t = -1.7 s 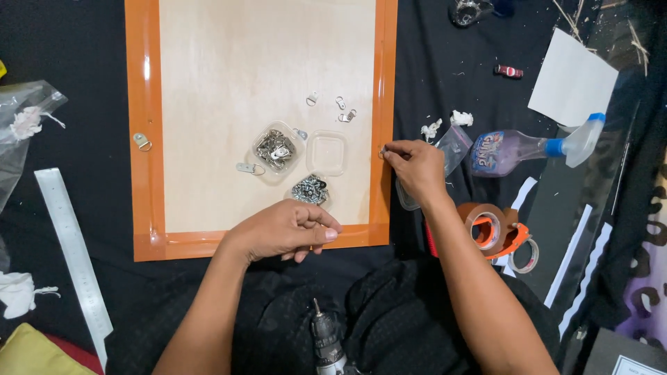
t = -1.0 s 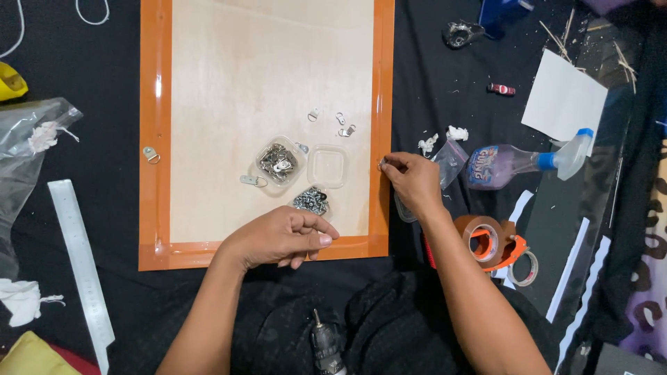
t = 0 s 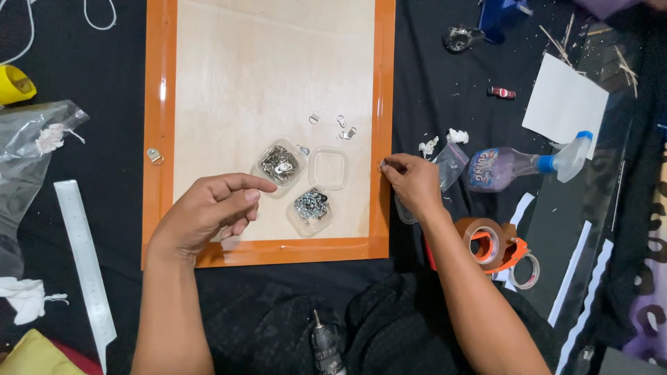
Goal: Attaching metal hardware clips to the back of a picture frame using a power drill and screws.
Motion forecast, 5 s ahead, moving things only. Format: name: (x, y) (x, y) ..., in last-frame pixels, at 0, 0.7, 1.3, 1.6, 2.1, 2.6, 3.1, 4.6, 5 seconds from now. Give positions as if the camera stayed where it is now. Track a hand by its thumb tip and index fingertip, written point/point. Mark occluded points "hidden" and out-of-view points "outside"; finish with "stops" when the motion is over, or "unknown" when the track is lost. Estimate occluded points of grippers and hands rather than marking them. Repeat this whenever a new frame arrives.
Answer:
left hand: (258, 197)/(272, 191) (223, 165)/(237, 158) (216, 162)/(227, 154) (144, 143)/(152, 135) (104, 144)/(100, 136) (120, 139)/(121, 133) (126, 140)/(124, 134) (276, 181)/(272, 173) (312, 202)/(313, 187)
right hand: (386, 167)/(387, 158) (387, 166)/(387, 156) (386, 165)/(387, 156) (387, 165)/(389, 156) (385, 165)/(386, 158) (385, 164)/(387, 157) (385, 164)/(387, 157) (324, 198)/(323, 195) (322, 191)/(320, 194)

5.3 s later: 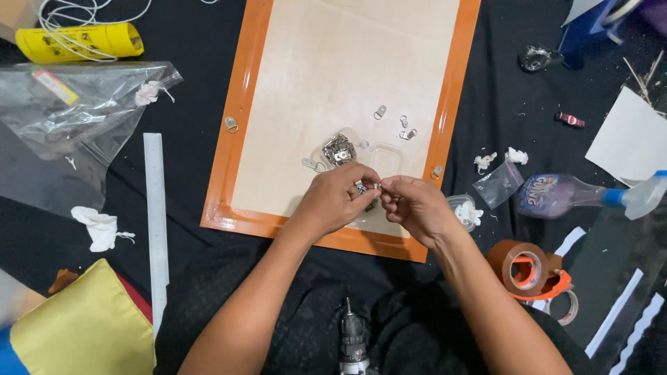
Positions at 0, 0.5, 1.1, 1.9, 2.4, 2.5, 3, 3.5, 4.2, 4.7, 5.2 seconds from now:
left hand: (374, 192)/(378, 182) (361, 191)/(362, 186) (351, 185)/(353, 172) (367, 198)/(371, 191) (374, 198)/(376, 195) (373, 198)/(376, 196) (375, 200)/(371, 197) (363, 192)/(357, 188) (347, 200)/(338, 210) stops
right hand: (384, 185)/(380, 189) (388, 193)/(384, 187) (378, 198)/(376, 197) (381, 190)/(376, 191) (379, 193)/(376, 196) (378, 193)/(376, 195) (379, 192)/(377, 192) (386, 195)/(380, 189) (377, 200)/(377, 197) (376, 196)/(379, 196) (370, 197)/(371, 190)

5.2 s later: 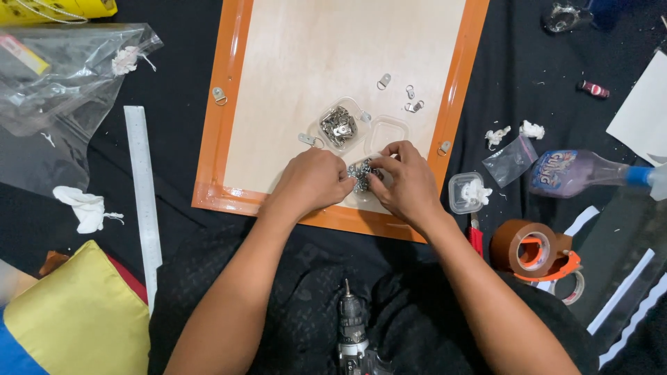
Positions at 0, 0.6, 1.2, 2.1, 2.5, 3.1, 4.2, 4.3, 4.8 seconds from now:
black cordless drill: (353, 344) (353, 344) (353, 344) (352, 362) outside (665, 266) (559, 228) (560, 232) (532, 235)
small screw: hidden hidden (378, 162) hidden hidden hidden hidden hidden (429, 165)
left hand: (347, 180)/(337, 190) (351, 177)/(343, 183) (371, 166)/(376, 157) (330, 163)/(321, 161) (346, 218)/(343, 215) (458, 222)/(451, 220) (435, 171)/(435, 172) (426, 161)/(426, 163) (421, 157)/(426, 160)
right hand: (373, 176)/(374, 169) (370, 176)/(373, 168) (375, 165)/(382, 164) (373, 372)/(369, 331) outside (561, 250)/(568, 254) (496, 241)/(506, 237) (498, 243)/(509, 241) (488, 253)/(496, 243)

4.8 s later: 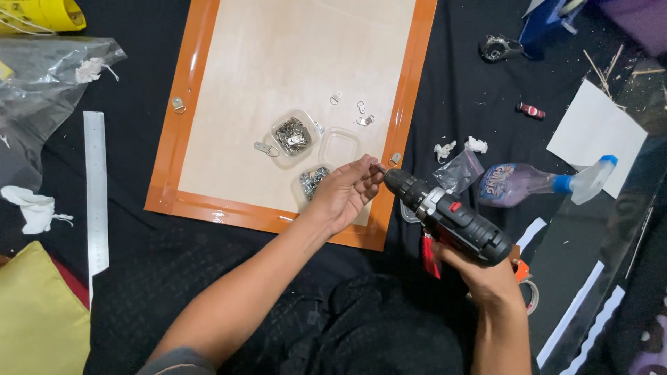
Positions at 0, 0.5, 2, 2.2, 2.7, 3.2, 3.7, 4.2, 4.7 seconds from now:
black cordless drill: (457, 222) (460, 221) (467, 175) (467, 175) (462, 171) (459, 168) (459, 169) (458, 167) (455, 164)
small screw: (376, 166) (378, 170) (406, 160) (405, 160) (400, 155) stops
left hand: (368, 157)/(374, 162) (372, 167)/(378, 169) (408, 179)/(405, 162) (411, 180)/(406, 162) (413, 181)/(404, 159) (412, 179)/(403, 157) (412, 179)/(401, 158) (412, 179)/(403, 158) (415, 177)/(407, 155)
right hand: (427, 246)/(434, 236) (432, 248)/(440, 240) (464, 213)/(465, 211) (463, 209)/(461, 204) (458, 205)/(459, 205) (458, 205)/(458, 206) (456, 204)/(460, 206) (458, 204)/(458, 207) (460, 202)/(468, 198)

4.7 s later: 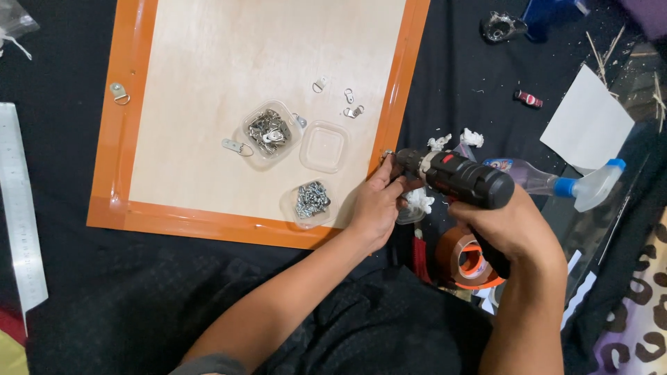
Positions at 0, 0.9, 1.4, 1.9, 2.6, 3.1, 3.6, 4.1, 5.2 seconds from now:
black cordless drill: (461, 178) (458, 164) (454, 153) (464, 159) (475, 169) stops
metal D-ring hanger clip: (386, 154) (388, 159) (388, 159) hidden hidden (394, 158) (395, 159) hidden (398, 161)
small screw: (391, 152) (392, 162) (391, 168) hidden hidden hidden hidden hidden hidden
left hand: (408, 179)/(397, 152) (394, 215)/(394, 211) (387, 199)/(388, 198) (390, 160)/(387, 165) (391, 160)/(392, 160) (394, 162)/(389, 155) (394, 164)/(385, 161) stops
right hand: (460, 214)/(470, 211) (447, 200)/(464, 210) (439, 196)/(449, 191) (455, 195)/(463, 196) (460, 203)/(472, 212) stops

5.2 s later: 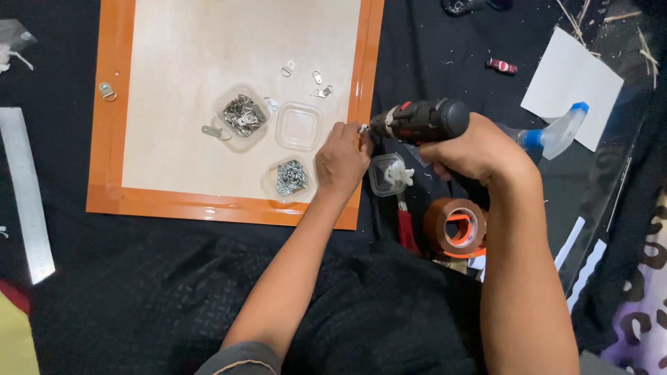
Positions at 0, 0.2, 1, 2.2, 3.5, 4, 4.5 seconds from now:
black cordless drill: (425, 121) (414, 118) (401, 118) (396, 119) (422, 131) (424, 113) (428, 100)
left hand: (364, 136)/(358, 133) (361, 135)/(358, 133) (362, 139)/(357, 136) (360, 140)/(357, 138) (368, 218)/(366, 190) (266, 187)/(250, 202) (231, 151)/(197, 123)
right hand: (418, 155)/(432, 162) (414, 153)/(428, 158) (407, 149)/(423, 149) (408, 151)/(421, 152) (417, 171)/(443, 131) (419, 140)/(443, 117) (420, 132)/(446, 111)

